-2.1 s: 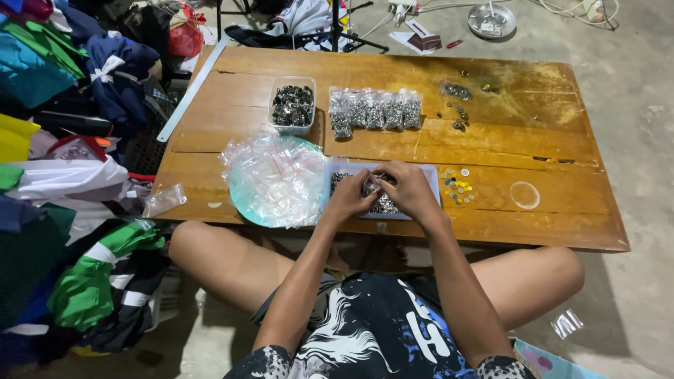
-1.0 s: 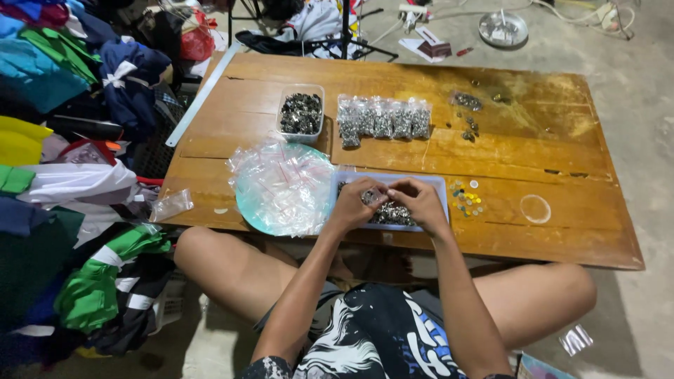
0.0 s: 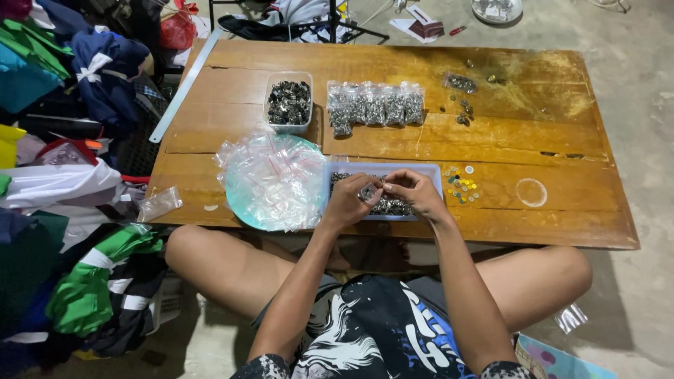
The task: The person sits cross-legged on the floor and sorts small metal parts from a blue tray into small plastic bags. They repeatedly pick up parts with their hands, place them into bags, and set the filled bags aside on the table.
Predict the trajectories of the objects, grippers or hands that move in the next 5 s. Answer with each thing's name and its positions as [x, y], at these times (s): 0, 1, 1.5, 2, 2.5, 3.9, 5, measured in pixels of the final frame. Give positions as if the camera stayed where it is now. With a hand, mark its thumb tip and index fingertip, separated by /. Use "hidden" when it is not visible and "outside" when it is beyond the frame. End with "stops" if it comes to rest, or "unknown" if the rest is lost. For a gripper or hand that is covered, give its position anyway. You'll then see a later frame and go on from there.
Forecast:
left hand: [382, 190]/[383, 187] [382, 187]/[382, 184] [381, 186]/[380, 182] [380, 188]/[379, 183] [379, 191]/[382, 184] [369, 197]/[372, 186] [364, 192]/[367, 190]
right hand: [383, 187]/[386, 176] [387, 185]/[388, 179] [384, 186]/[384, 177] [384, 184]/[383, 177] [384, 185]/[383, 178] [375, 186]/[373, 182] [373, 185]/[373, 182]

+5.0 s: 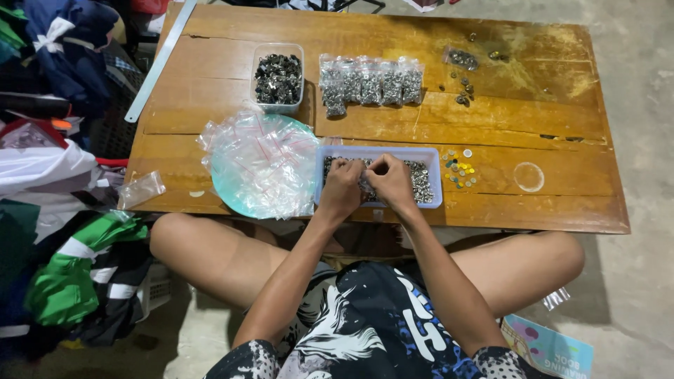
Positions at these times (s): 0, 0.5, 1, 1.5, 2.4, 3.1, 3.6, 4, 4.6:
small clear bag of metal parts: [365, 181] [364, 181] [363, 179] [364, 176] [365, 176] [368, 176] [375, 172] [367, 163] [365, 164]
left hand: [357, 179]/[361, 177] [362, 174]/[360, 179] [371, 178]/[371, 171] [372, 175]/[368, 169] [369, 182]/[368, 165] [379, 187]/[377, 171] [383, 189]/[377, 170] [378, 172]/[373, 157] [380, 170]/[372, 160]
right hand: [367, 173]/[367, 169] [365, 173]/[369, 170] [375, 167]/[373, 159] [375, 167]/[376, 155] [368, 168]/[365, 159] [372, 179]/[370, 179] [393, 164]/[386, 157] [405, 167]/[402, 159] [392, 182]/[381, 173]

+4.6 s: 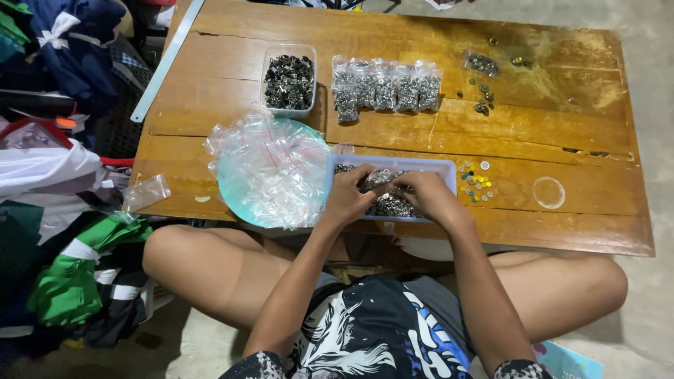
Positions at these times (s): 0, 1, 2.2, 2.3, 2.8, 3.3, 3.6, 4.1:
right hand: [404, 196]/[393, 185] [397, 177]/[387, 170] [406, 185]/[401, 180] [407, 185]/[402, 180] [404, 191]/[402, 181] [404, 174]/[402, 163] [394, 181]/[384, 169] [394, 181]/[381, 174]

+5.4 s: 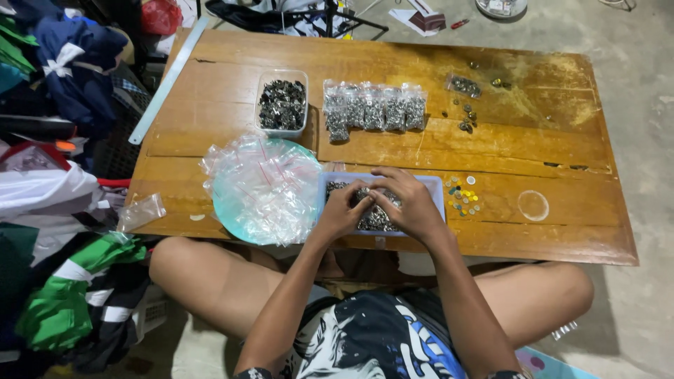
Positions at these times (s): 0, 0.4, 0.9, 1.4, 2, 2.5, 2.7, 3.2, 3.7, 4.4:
small clear bag of metal parts: [365, 195] [366, 194] [375, 191] [380, 202] stops
left hand: [374, 195]/[376, 190] [376, 194]/[381, 194] [383, 194]/[385, 185] [386, 200]/[375, 212] [381, 194]/[380, 199] [381, 204]/[380, 198] [378, 198]/[380, 190] [380, 196]/[379, 194] [385, 201]/[383, 201] [383, 195]/[381, 192]
right hand: [373, 195]/[368, 187] [376, 196]/[371, 186] [390, 190]/[382, 181] [389, 196]/[383, 191] [388, 196]/[384, 190] [386, 204]/[384, 196] [385, 199]/[384, 197] [386, 199]/[383, 193] [381, 209]/[385, 206] [387, 199]/[388, 192]

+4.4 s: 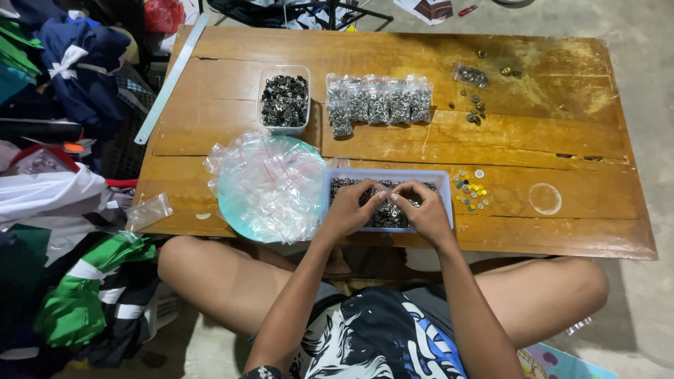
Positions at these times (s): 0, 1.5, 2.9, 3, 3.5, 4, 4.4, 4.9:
small clear bag of metal parts: [382, 198] [389, 193] [383, 197] [383, 197] [379, 110] [362, 119] stops
left hand: [387, 194]/[385, 191] [381, 202]/[386, 188] [390, 214]/[390, 191] [392, 217]/[393, 193] [387, 203]/[389, 192] [383, 200]/[386, 193] [340, 190]/[354, 180] [269, 184]/[251, 163]
right hand: [392, 198]/[392, 191] [395, 198]/[397, 179] [389, 186]/[381, 180] [386, 186]/[379, 180] [380, 99]/[380, 97] [374, 96]/[366, 90] [400, 172]/[395, 168] [397, 204]/[393, 195]

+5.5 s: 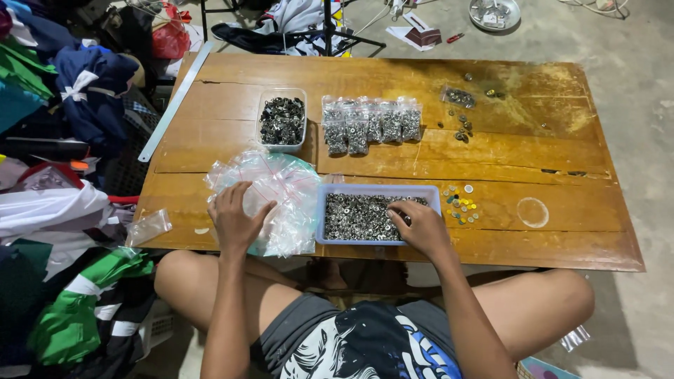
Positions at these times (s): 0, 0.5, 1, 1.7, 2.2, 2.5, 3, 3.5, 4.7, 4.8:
small clear zip bag: hidden [285, 204] [367, 204] [369, 213] [371, 212] [368, 214] [364, 211] [366, 210] stops
left hand: [276, 205]/[250, 182] [313, 201]/[290, 179] [376, 219]/[373, 182] [379, 226]/[377, 196] [377, 225]/[376, 200] [377, 225]/[377, 200] [375, 221]/[374, 196] [375, 224]/[372, 197] [377, 217]/[369, 198] [375, 214]/[368, 196]
right hand: [391, 215]/[388, 209] [391, 213]/[390, 206] [387, 224]/[382, 207] [390, 214]/[386, 204] [389, 208]/[384, 199] [380, 212]/[374, 201] [381, 218]/[383, 209] [387, 221]/[381, 211] [381, 203]/[373, 194] [386, 200]/[378, 192]

